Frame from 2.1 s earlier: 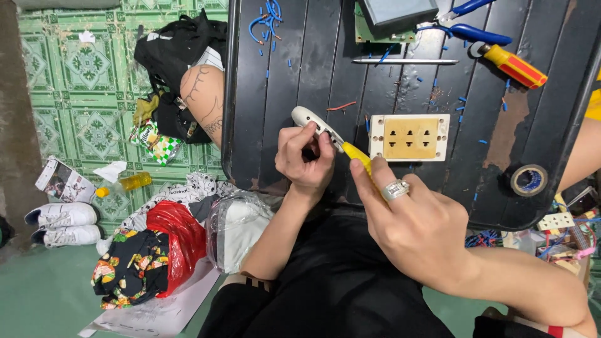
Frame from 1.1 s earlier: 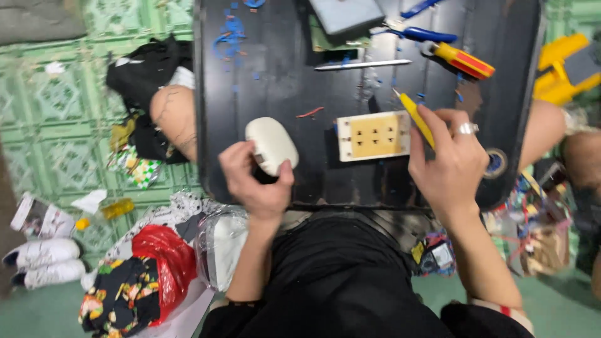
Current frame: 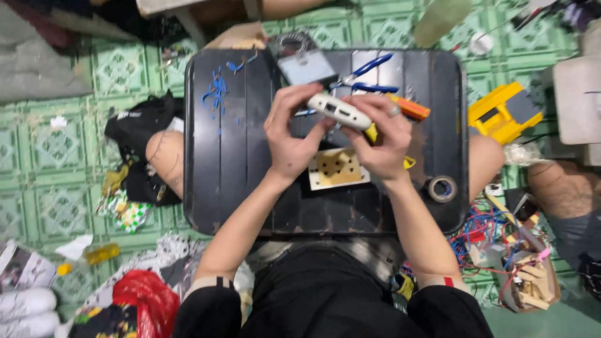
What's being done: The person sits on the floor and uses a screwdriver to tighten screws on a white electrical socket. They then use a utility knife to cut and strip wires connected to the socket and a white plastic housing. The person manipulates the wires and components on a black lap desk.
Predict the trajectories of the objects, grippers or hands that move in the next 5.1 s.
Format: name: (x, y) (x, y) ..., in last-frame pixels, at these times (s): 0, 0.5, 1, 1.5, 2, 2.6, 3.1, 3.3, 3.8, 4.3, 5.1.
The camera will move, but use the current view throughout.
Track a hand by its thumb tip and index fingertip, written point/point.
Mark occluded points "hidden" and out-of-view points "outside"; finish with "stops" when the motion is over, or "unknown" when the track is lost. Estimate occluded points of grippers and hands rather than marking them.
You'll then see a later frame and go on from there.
white rounded plastic housing: (339, 111) (324, 103) (307, 96) (296, 91) (299, 85) (293, 84) (295, 85) (287, 93) (296, 81) (279, 88) (273, 89)
yellow utility knife: (383, 143) (383, 143) (383, 143) (381, 135) (377, 128) (371, 115) (365, 114) (362, 121) (347, 125) (334, 137) (330, 137)
left hand: (337, 114)/(317, 86) (349, 135)/(299, 65) (291, 99)/(296, 70) (257, 88)/(301, 69) (261, 86)/(304, 74) (253, 81)/(304, 68) (262, 87)/(281, 63) (261, 95)/(282, 71) (281, 90)/(263, 56) (253, 86)/(254, 71) (259, 88)/(247, 74)
right hand: (339, 122)/(352, 102) (346, 138)/(349, 108) (382, 118)/(398, 118) (383, 138)/(388, 125) (382, 131)/(394, 117) (370, 119)/(383, 99) (375, 117)/(374, 87) (368, 121)/(368, 101) (353, 130)/(356, 109) (339, 138)/(332, 125) (337, 139)/(328, 124)

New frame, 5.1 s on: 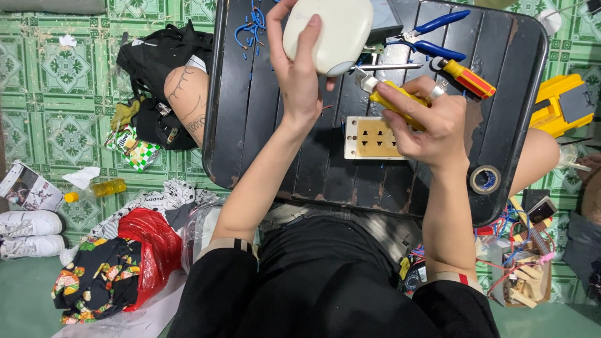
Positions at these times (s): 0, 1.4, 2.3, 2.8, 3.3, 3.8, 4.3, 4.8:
white rounded plastic housing: (329, 32) (331, 48) (315, 46) (326, 47) (328, 47) (325, 49) (327, 47) (321, 53)
yellow utility knife: (394, 101) (402, 108) (373, 95) (383, 105) (383, 114) (379, 115) (379, 112) (382, 111)
left hand: (314, 27)/(300, 8) (332, 33)/(317, 20) (313, 25)/(306, 19) (344, 40)/(326, 11) (351, 50)/(331, 3) (349, 52)/(321, 3) (348, 48)/outside (350, 66)/(304, 10)
right hand: (386, 106)/(381, 87) (392, 114)/(384, 79) (382, 108)/(369, 75) (373, 115)/(371, 79) (373, 117)/(363, 88) (367, 113)/(365, 88) (368, 112)/(358, 85) (368, 110)/(360, 86)

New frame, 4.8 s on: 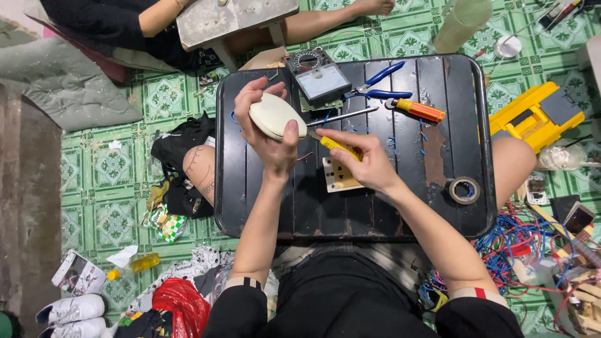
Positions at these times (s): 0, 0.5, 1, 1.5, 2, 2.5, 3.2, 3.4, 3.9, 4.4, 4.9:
yellow utility knife: (340, 147) (340, 146) (338, 149) (338, 152) (337, 148) (340, 151) (339, 142) (336, 136) (336, 130) (344, 142) (345, 145)
left hand: (298, 120)/(260, 93) (302, 125)/(256, 106) (284, 124)/(254, 95) (289, 123)/(261, 95) (286, 120)/(261, 90) (301, 137)/(263, 107) (296, 128)/(259, 105) (291, 119)/(257, 100) (294, 109)/(258, 93) (299, 117)/(270, 87) (295, 122)/(231, 87)
right hand: (330, 149)/(316, 132) (331, 145)/(318, 128) (330, 152)/(317, 134) (330, 151)/(318, 136) (330, 150)/(317, 132) (330, 153)/(323, 144) (330, 146)/(341, 140) (329, 141)/(338, 137) (329, 134)/(338, 132) (337, 142)/(343, 155) (337, 148)/(342, 159)

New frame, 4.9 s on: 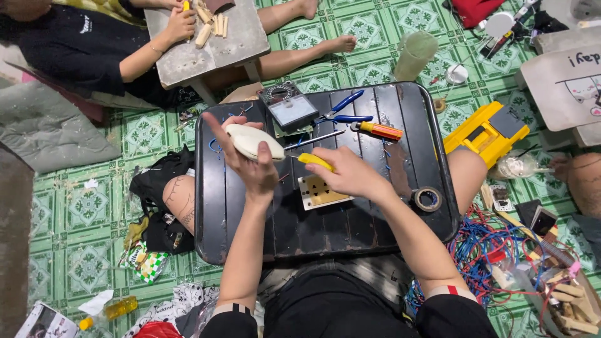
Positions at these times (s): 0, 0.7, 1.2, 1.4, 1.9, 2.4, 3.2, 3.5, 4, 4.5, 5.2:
white rounded plastic housing: (254, 142) (208, 138) (279, 144) (292, 150) (306, 152) (309, 146) (318, 149) (318, 147) (326, 143) (332, 135) (338, 150)
yellow utility knife: (316, 162) (340, 155) (340, 161) stops
left hand: (268, 143)/(207, 114) (189, 134)/(180, 120) (289, 153)/(271, 116) (272, 164)/(283, 119) (275, 156)/(299, 130) (318, 168)/(297, 120) (277, 144)/(303, 120) (327, 180)/(316, 130) (293, 180)/(275, 135) (196, 234)/(201, 233) (243, 263)/(249, 266)
right hand: (309, 165)/(315, 175) (334, 165)/(337, 149) (322, 157)/(321, 138) (297, 190)/(296, 149) (310, 171)/(308, 152) (312, 173)/(315, 146) (321, 178)/(329, 122) (319, 172)/(331, 120) (328, 169)/(339, 117) (346, 145)/(339, 110) (352, 163)/(322, 146)

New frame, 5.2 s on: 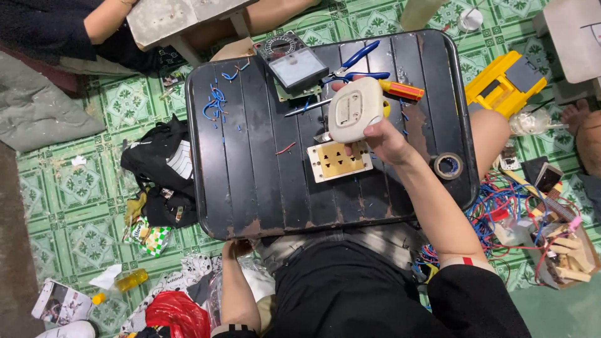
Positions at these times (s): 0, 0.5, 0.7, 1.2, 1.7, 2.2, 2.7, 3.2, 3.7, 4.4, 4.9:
white rounded plastic housing: (355, 110) (349, 112) (346, 114) (347, 115) (352, 106) (334, 111) (309, 102) (303, 108) (305, 109) (322, 113) (319, 113)
left hand: (246, 230)/(253, 233) (246, 222)/(255, 231) (244, 223)/(258, 229) (242, 216)/(248, 225) (185, 220)/(185, 233) (340, 140)/(331, 75) (336, 113)/(286, 79) (320, 108)/(281, 82) (325, 114)/(284, 80) (352, 153)/(321, 79) (350, 149)/(309, 75)
right hand: (372, 125)/(334, 106) (363, 130)/(327, 103) (359, 133)/(324, 102) (358, 139)/(337, 85) (359, 130)/(355, 72) (327, 144)/(343, 72) (327, 124)/(337, 110) (323, 125)/(329, 118) (325, 126)/(331, 122) (335, 139)/(342, 96) (331, 145)/(340, 126)

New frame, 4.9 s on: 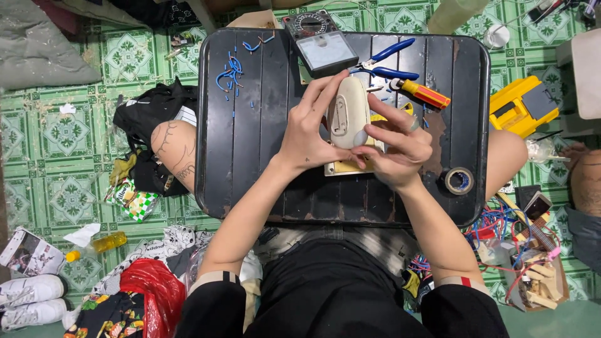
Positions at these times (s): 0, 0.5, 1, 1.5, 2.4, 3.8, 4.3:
white rounded plastic housing: (348, 113) (345, 107) (343, 103) (462, 51) (465, 77) (438, 78) (438, 78)
yellow utility knife: (381, 118) (381, 118) (381, 118) (381, 118) (381, 118) (379, 122) (400, 104)
white and tan electrical socket: (354, 157) (354, 157) (354, 157) (354, 157) (332, 106) (343, 173) (334, 170)
left hand: (371, 155)/(344, 69) (365, 132)/(330, 69) (359, 125)/(327, 70) (360, 189)/(368, 133) (331, 109)/(338, 97) (337, 208)/(362, 156) (303, 109)/(301, 99)
right hand: (352, 148)/(367, 130) (363, 131)/(386, 91) (370, 121)/(367, 95) (484, 74)/(484, 51) (471, 72)/(496, 67) (387, 136)/(388, 111) (407, 112)/(402, 103)

